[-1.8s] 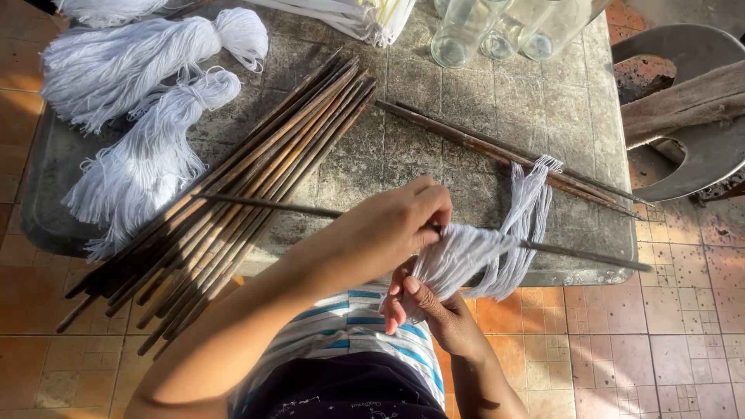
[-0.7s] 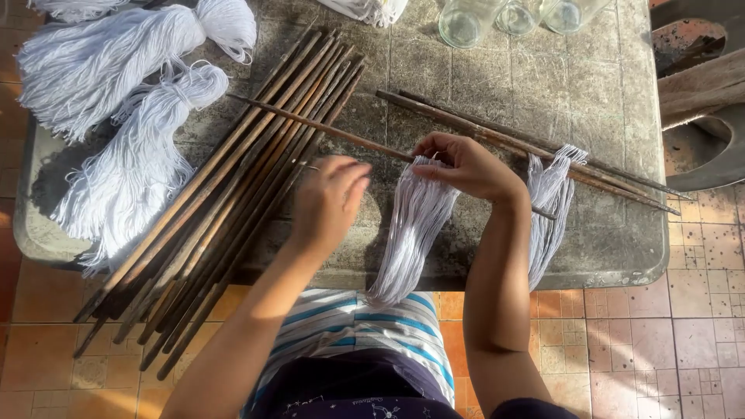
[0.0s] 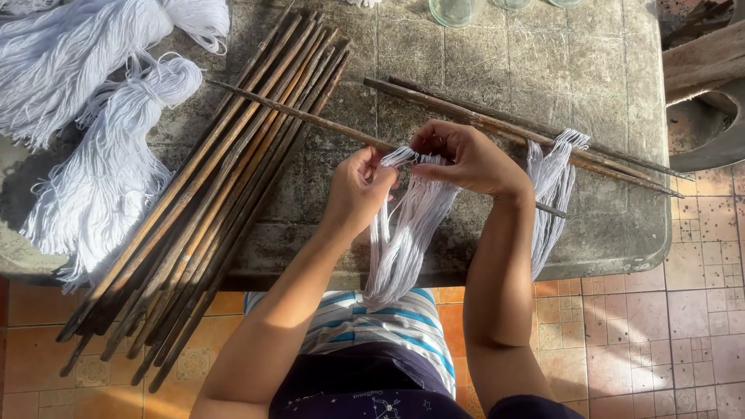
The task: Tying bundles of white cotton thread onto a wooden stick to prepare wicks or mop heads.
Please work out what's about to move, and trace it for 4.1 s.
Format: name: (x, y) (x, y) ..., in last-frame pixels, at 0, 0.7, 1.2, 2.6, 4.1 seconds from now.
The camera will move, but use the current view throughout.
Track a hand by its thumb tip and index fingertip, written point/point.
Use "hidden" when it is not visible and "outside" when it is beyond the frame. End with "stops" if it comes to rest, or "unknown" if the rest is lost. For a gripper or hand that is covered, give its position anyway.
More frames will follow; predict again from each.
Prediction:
thick bunch of white threads: (407, 227) (417, 227) (415, 229) (421, 224) (422, 223)
left hand: (393, 177)/(392, 177) (381, 160)/(380, 162) (388, 194)/(387, 174) (379, 177)/(376, 171) (388, 182)/(374, 177)
right hand: (405, 174)/(404, 151) (405, 176)/(408, 157) (406, 167)/(393, 142) (395, 163)/(393, 132) (393, 167)/(395, 135)

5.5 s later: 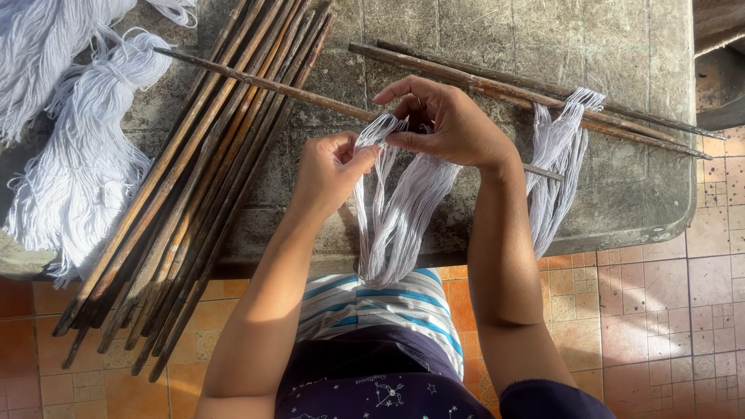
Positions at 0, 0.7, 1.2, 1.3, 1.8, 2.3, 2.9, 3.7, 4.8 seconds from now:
long tapered wooden stick: (361, 113) (357, 111) (357, 112) (357, 112) (371, 113) (367, 115) (367, 112) (367, 113) (337, 140)
thick bunch of white threads: (416, 201) (414, 201) (415, 202) (415, 202) (418, 201) (418, 202) (418, 202) (418, 204) (402, 217)
thin bunch of white threads: (371, 192) (368, 192) (370, 193) (371, 193) (372, 192) (372, 192) (369, 193) (373, 194) (342, 222)
left hand: (380, 153)/(369, 168) (381, 153)/(373, 153) (381, 158)/(374, 148) (386, 157)/(375, 147) (383, 152)/(369, 140) (385, 155)/(377, 135) (391, 155)/(387, 137) (392, 157)/(389, 150) (343, 319)/(330, 313)
right hand: (384, 142)/(380, 103) (387, 140)/(376, 107) (387, 139)/(377, 105) (388, 141)/(377, 107) (397, 142)/(385, 107) (391, 146)/(380, 106) (394, 143)/(382, 103) (392, 136)/(381, 107) (368, 163)/(362, 141)

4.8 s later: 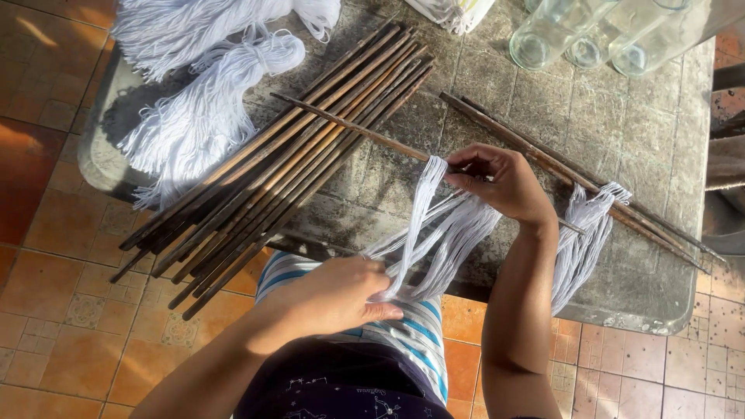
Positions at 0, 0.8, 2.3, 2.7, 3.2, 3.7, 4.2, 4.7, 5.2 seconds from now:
long tapered wooden stick: (427, 159) (440, 155) (453, 167) (496, 230) outside (431, 186) (421, 209) stops
thick bunch of white threads: (462, 236) (466, 233) (455, 253) (502, 305) (441, 355) (441, 257) (448, 252) stops
long dark wooden stick: hidden (231, 211) (337, 230) (302, 185) (330, 160) (380, 115) (381, 98) (382, 79) (543, 227)
thin bunch of white threads: (414, 225) (410, 219) (425, 232) (390, 188) (437, 169) (496, 145) (459, 108) (588, 92) (624, 263)
left hand: (398, 304)/(379, 300) (307, 192)/(323, 179) (404, 196)/(419, 186) (359, 116)/(377, 103) unknown
right hand: (448, 184)/(446, 166) (461, 179)/(460, 158) (455, 182)/(449, 160) (513, 259)/(511, 231) (472, 413)/(438, 392) (415, 190)/(418, 170) (368, 289)/(379, 287) (477, 240)/(486, 210) (648, 265)/(590, 245)

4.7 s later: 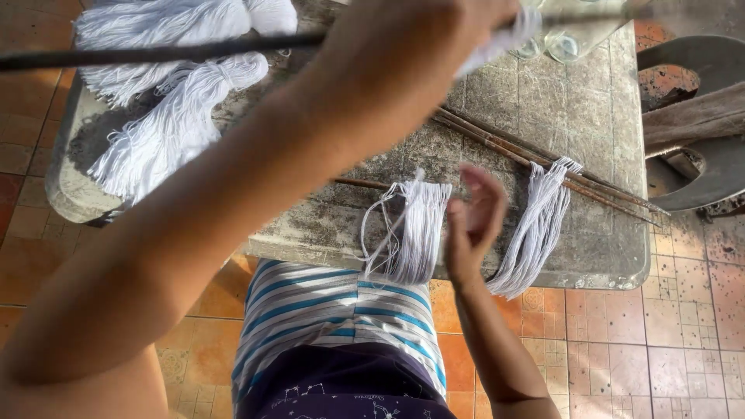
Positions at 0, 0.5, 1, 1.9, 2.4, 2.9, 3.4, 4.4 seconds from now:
long tapered wooden stick: (378, 185) (378, 185) (378, 185) (301, 168) (411, 157) (419, 167) (379, 161) (446, 176)
thick bunch of white threads: (417, 230) (417, 230) (417, 230) (407, 216) (456, 216) (468, 222) (413, 216) (444, 228)
long dark wooden stick: (320, 40) (473, 156) (560, 153) (530, 159) (530, 159) (530, 159) (530, 159) (552, 149)
thin bunch of white threads: (495, 44) (554, 191) (546, 230) (517, 188) (517, 188) (517, 188) (517, 188) (545, 208)
left hand: (466, 67)/(490, 56) (463, 188)/(462, 191) (534, 152)/(556, 146) (343, 187)/(346, 181) (393, 209)/(413, 169) (405, 206)/(421, 184) (380, 176)/(389, 172) (419, 195)/(412, 186)
right hand: (441, 207)/(447, 180) (588, 205)/(540, 197) (496, 292)/(471, 320) (471, 213)/(481, 209) (409, 265)/(390, 280) (426, 248)/(409, 234) (499, 246)/(498, 235) (573, 172)/(582, 164)

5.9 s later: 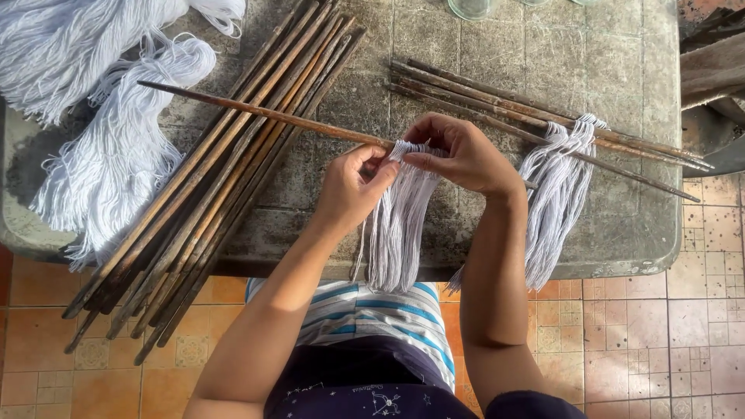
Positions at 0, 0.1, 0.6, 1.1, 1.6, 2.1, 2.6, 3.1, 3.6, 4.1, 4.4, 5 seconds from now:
long tapered wooden stick: (340, 133) (342, 131) (365, 122) (361, 126) (361, 125) (354, 128) (356, 129) (360, 134) (361, 131) (343, 134) stops
left hand: (399, 167)/(394, 170) (397, 166)/(395, 165) (386, 172)/(387, 152) (390, 171)/(392, 167) (395, 172)/(390, 170) (398, 178)/(394, 171) (392, 170)/(388, 165) (392, 173)/(392, 167) (399, 177)/(397, 172) (410, 170)/(400, 173) (401, 173)/(392, 173) (409, 175)/(398, 167)

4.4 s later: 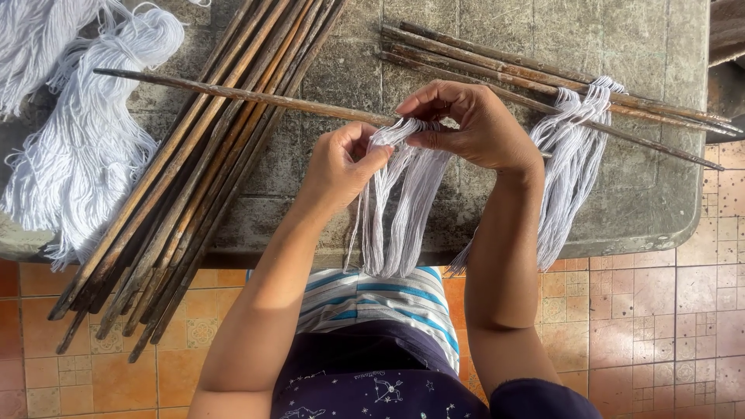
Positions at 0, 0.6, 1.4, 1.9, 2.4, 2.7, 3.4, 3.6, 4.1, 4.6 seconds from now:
long tapered wooden stick: (322, 109) (320, 109) (326, 118) (336, 117) (347, 111) (346, 118) (359, 126) (369, 121) stops
left hand: (394, 154)/(384, 153) (402, 156)/(390, 147) (398, 154)/(381, 158) (390, 148)/(381, 158) (405, 158)/(392, 160) (402, 157)/(384, 164) (352, 130)/(364, 119) (381, 157)/(380, 138) (384, 165)/(380, 157) (381, 155)/(381, 147)
right hand: (399, 144)/(398, 113) (398, 146)/(397, 112) (399, 147)/(396, 114) (401, 148)/(397, 115) (398, 145)/(396, 115) (395, 154)/(393, 120) (393, 154)/(383, 130) (392, 152)/(379, 124) (388, 142)/(381, 113) (392, 144)/(385, 113)

